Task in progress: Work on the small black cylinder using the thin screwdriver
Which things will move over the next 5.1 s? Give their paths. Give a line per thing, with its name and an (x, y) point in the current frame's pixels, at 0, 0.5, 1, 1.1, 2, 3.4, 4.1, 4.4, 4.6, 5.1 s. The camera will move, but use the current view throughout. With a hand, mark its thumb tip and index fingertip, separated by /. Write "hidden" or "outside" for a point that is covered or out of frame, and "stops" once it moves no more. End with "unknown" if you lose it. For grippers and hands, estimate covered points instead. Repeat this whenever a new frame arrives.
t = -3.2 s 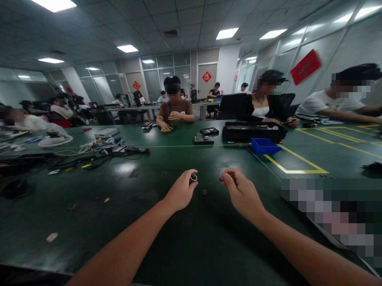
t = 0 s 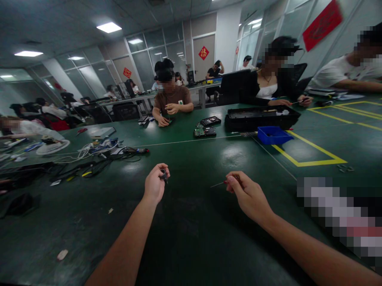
small black cylinder with silver rim: (164, 176) (186, 183) (196, 191) (198, 191) (198, 194) stops
thin red-handled screwdriver: (225, 182) (224, 190) (222, 191) (222, 191) (224, 195) (222, 193) (222, 193) (222, 192) (224, 193) (226, 187)
left hand: (163, 174)/(165, 167) (190, 189)/(193, 178) (203, 198)/(205, 183) (203, 199)/(204, 184) (205, 200)/(208, 186) (203, 199)/(209, 188) (205, 200)/(208, 187) (206, 201)/(208, 187) (206, 201)/(209, 188) (204, 197)/(209, 185)
right hand: (229, 177)/(224, 179) (227, 185)/(223, 185) (230, 191)/(224, 186) (229, 191)/(223, 187) (229, 189)/(220, 186) (227, 190)/(222, 189) (228, 191)/(223, 189) (225, 191)/(224, 189) (228, 192)/(223, 188) (234, 178)/(229, 181)

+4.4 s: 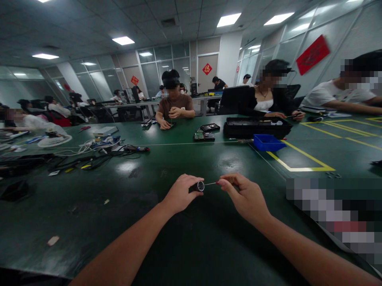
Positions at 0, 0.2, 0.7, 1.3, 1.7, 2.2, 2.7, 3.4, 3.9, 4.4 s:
small black cylinder with silver rim: (197, 187) (198, 187) (197, 186) (196, 186) (198, 187) (193, 181) (195, 186) (197, 186) (170, 170) (160, 163)
thin red-handled screwdriver: (218, 183) (219, 183) (222, 179) (219, 180) (219, 181) (222, 179) (223, 176) (224, 178) stops
small dark round insert: hidden hidden hidden hidden hidden (205, 191) (204, 186) (200, 184) (172, 181) (163, 171)
left hand: (202, 193)/(205, 181) (202, 193)/(206, 181) (200, 190)/(206, 179) (199, 191)/(204, 179) (200, 193)/(205, 181) (198, 186)/(201, 172) (204, 188)/(202, 186) (203, 186)/(203, 187) (172, 163)/(174, 163) (159, 159)/(161, 157)
right hand: (220, 180)/(220, 180) (223, 181)/(219, 179) (229, 170)/(225, 174) (224, 175)/(221, 175) (223, 176)/(220, 178) (226, 175)/(223, 176) (228, 173)/(225, 173) (227, 174)/(224, 174) stops

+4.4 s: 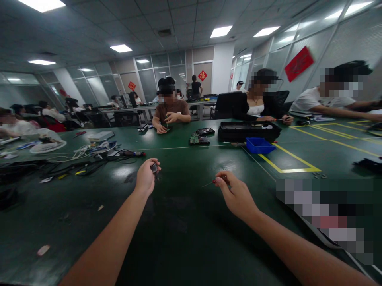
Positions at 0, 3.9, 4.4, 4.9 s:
small black cylinder with silver rim: (154, 168) (69, 185) (161, 169) (191, 188)
left hand: (154, 163)/(156, 161) (71, 179)/(70, 178) (162, 171)/(167, 167) (195, 192)/(200, 182)

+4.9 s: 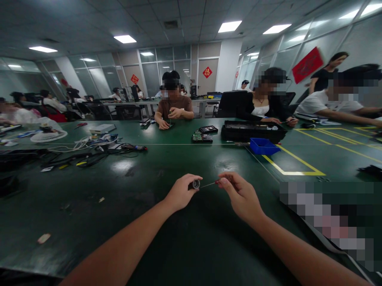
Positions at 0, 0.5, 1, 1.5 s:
right hand: (221, 179)/(217, 177) (219, 180)/(216, 176) (218, 182)/(213, 184) (224, 173)/(220, 175)

